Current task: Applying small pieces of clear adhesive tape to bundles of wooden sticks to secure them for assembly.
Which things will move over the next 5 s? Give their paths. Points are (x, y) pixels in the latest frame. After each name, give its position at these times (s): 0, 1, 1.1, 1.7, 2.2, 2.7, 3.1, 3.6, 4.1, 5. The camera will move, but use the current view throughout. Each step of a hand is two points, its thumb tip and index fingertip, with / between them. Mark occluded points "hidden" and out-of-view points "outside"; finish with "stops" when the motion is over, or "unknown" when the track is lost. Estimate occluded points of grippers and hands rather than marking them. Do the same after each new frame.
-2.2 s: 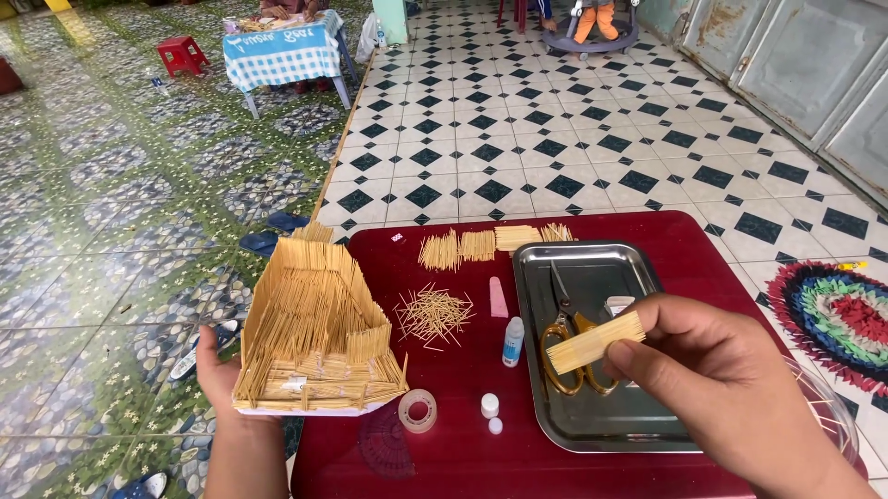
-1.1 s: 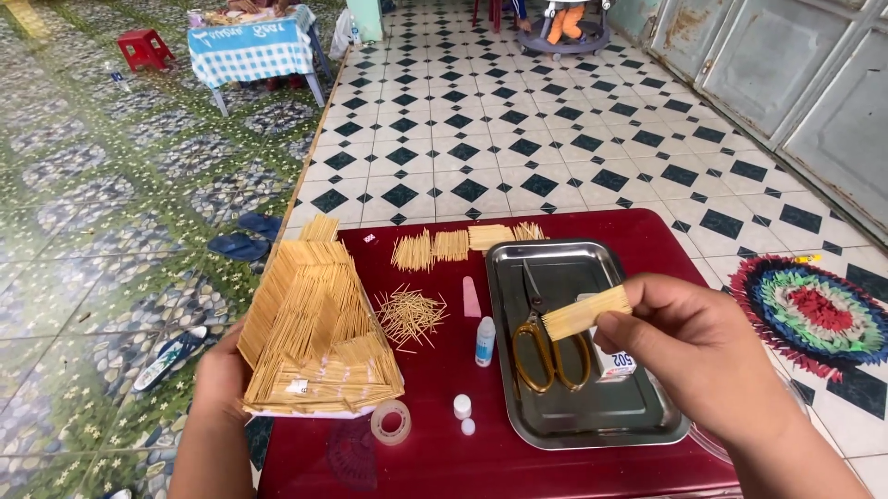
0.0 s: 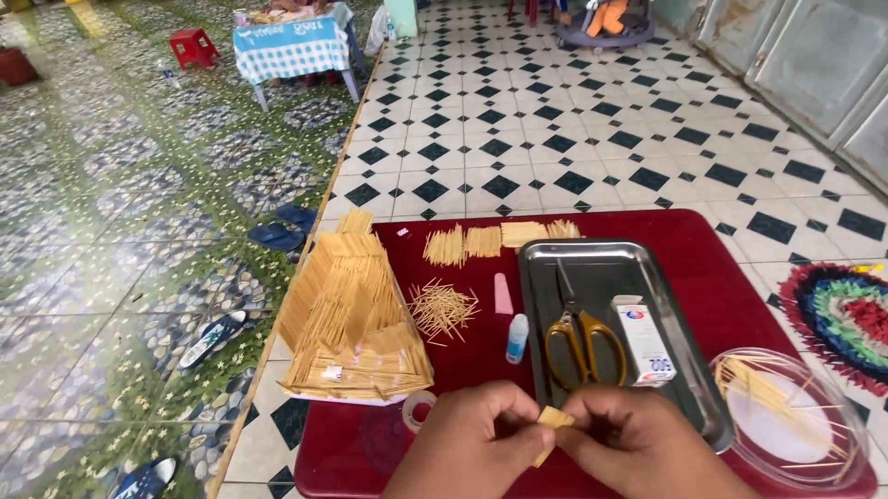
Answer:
small flat panel of wooden sticks: (552, 424) (364, 352) (364, 347) (362, 345) (365, 343) (366, 346) hidden hidden hidden hidden
clear plastic protractor: (380, 438) (380, 438) (380, 438) (380, 438) (391, 453) (387, 314) (361, 311) (363, 314) (357, 317) (362, 310)
left hand: (552, 437)/(549, 432) (350, 357)/(354, 354) (351, 355)/(356, 354) (356, 351)/(358, 348) (359, 351)/(359, 348) (358, 361)/(356, 355) stops
right hand: (555, 435)/(560, 451) (545, 460)/(533, 460) (543, 461)/(532, 459) outside/(450, 481) (405, 495)/(404, 488) (425, 312)/(420, 302) (389, 291)/(384, 299) (384, 295)/(379, 291) (381, 298)/(375, 292) (388, 296)/(386, 291)

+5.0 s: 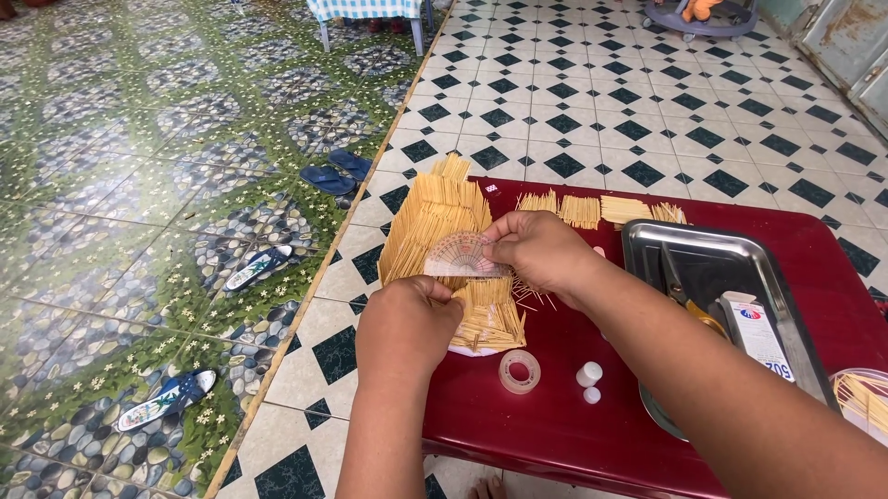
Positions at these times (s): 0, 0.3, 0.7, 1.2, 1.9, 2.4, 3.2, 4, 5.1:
clear plastic protractor: (463, 256) (464, 258) (465, 259) (465, 260) (466, 259) (466, 260) (617, 482) (569, 496) (568, 495)
left hand: (451, 308)/(452, 304) (451, 307)/(452, 303) (447, 301)/(444, 293) (444, 295)/(440, 290) (446, 300)/(445, 301) (451, 309)/(448, 306) stops
right hand: (489, 248)/(485, 242) (492, 251)/(484, 243) (495, 254)/(485, 245) (491, 252)/(485, 244) (490, 251)/(485, 245) (491, 251)/(485, 244) (661, 497)/(646, 468) outside/(589, 492) outside/(591, 493)

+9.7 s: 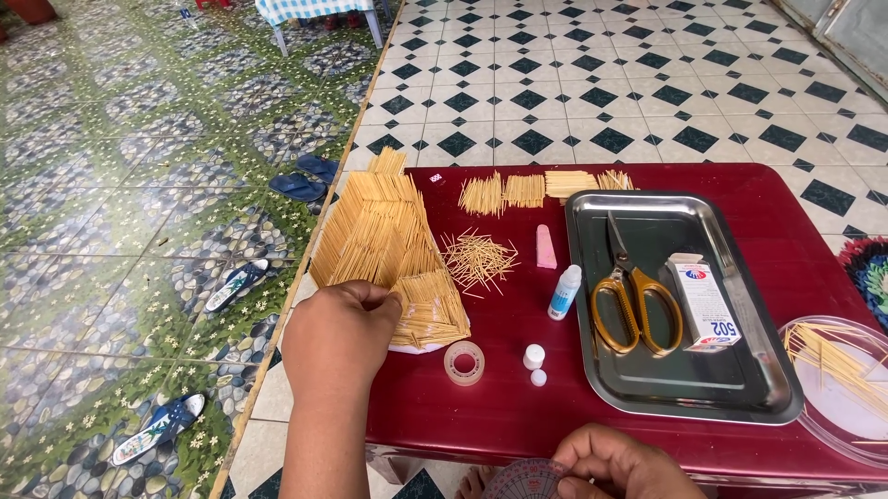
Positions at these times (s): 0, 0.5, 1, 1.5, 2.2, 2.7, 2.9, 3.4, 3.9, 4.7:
small flat panel of wooden sticks: (398, 291) (399, 292) (399, 291) (399, 291) (397, 291) (398, 291) (398, 290) (435, 275) (494, 296) (467, 303)
clear plastic protractor: (524, 480) (524, 480) (524, 481) (525, 481) (524, 480) (524, 481) (524, 479) (526, 455) (502, 391) (505, 404)
left hand: (392, 299)/(394, 308) (393, 300)/(394, 308) (393, 300)/(394, 308) (394, 300)/(394, 307) (392, 300)/(393, 309) (393, 299)/(393, 309) (392, 299)/(389, 309) (425, 269)/(422, 290) (486, 285)/(482, 305) (469, 290)/(476, 285)
right hand: (559, 490)/(552, 470) (559, 489)/(550, 471) (559, 490)/(550, 474) (559, 490)/(550, 473) (560, 490)/(551, 472) (558, 489)/(551, 473) (558, 488)/(552, 472) (561, 463)/(558, 448) (527, 422)/(525, 416) (615, 391)/(593, 363)

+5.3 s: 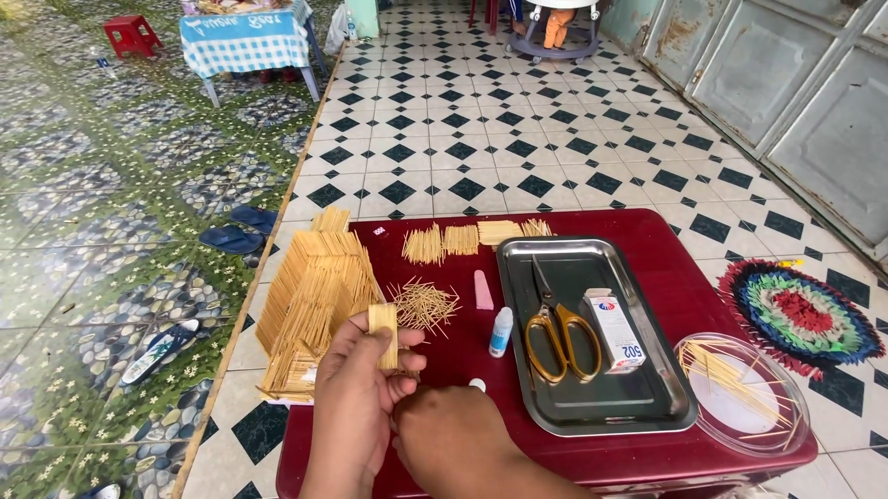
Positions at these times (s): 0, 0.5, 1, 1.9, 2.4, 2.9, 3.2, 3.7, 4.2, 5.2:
small flat panel of wooden sticks: (383, 335) (404, 345) (475, 379) (480, 403) (468, 386) (485, 409) (476, 390) (491, 398) (494, 397) (471, 392)
roll of clear tape: hidden (497, 383) (576, 370) (567, 375) (571, 371) (579, 389) (565, 400) (568, 383) (570, 385) (544, 391)
left hand: (385, 331)/(391, 315) (410, 334)/(414, 321) (503, 371)/(514, 342) (506, 375)/(530, 361) (476, 351)/(499, 337) (501, 367)/(529, 364) (527, 381)/(538, 378) (563, 410)/(558, 389) (561, 406)/(554, 396) (532, 393)/(531, 377)
right hand: (412, 428)/(419, 434) (517, 414)/(501, 413) (600, 362)/(573, 378) (561, 390)/(550, 391) (574, 363)/(552, 368) (557, 379)/(529, 350) (550, 398)/(542, 359) (562, 392)/(548, 342) (558, 397)/(555, 343) (556, 436)/(545, 364)

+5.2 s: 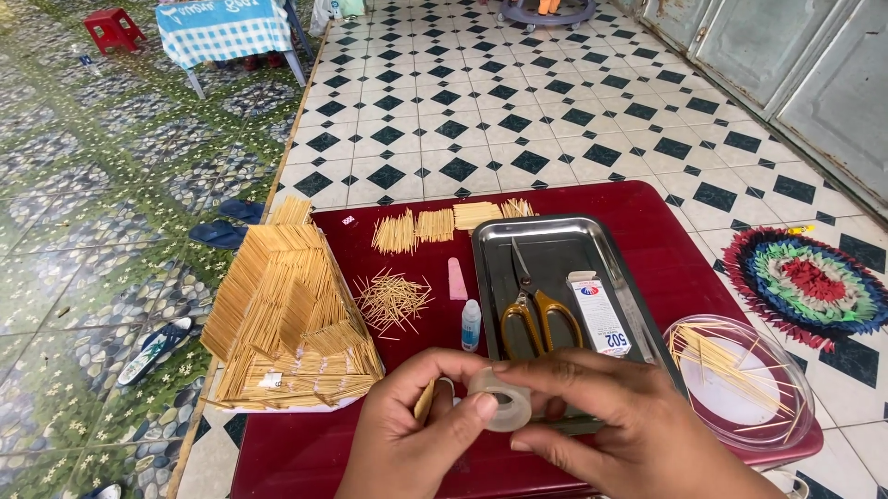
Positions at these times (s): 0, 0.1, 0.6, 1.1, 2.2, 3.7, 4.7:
small flat panel of wooden sticks: (425, 401) (422, 403) (419, 403) (439, 408) (420, 396) (401, 391) (425, 402)
roll of clear tape: (499, 401) (501, 406) (502, 403) (523, 429) (498, 409) (476, 404) (496, 419)
left hand: (492, 400)/(494, 380) (490, 403)/(497, 376) (494, 410)/(493, 380) (499, 407)/(514, 370) (486, 400)/(484, 380) (462, 390)/(465, 370) (493, 408)/(494, 389)
right hand: (515, 451)/(500, 369) (514, 461)/(501, 366) (510, 453)/(510, 378) (515, 415)/(504, 398) (505, 460)/(512, 386) (512, 455)/(498, 387) (502, 461)/(507, 399)

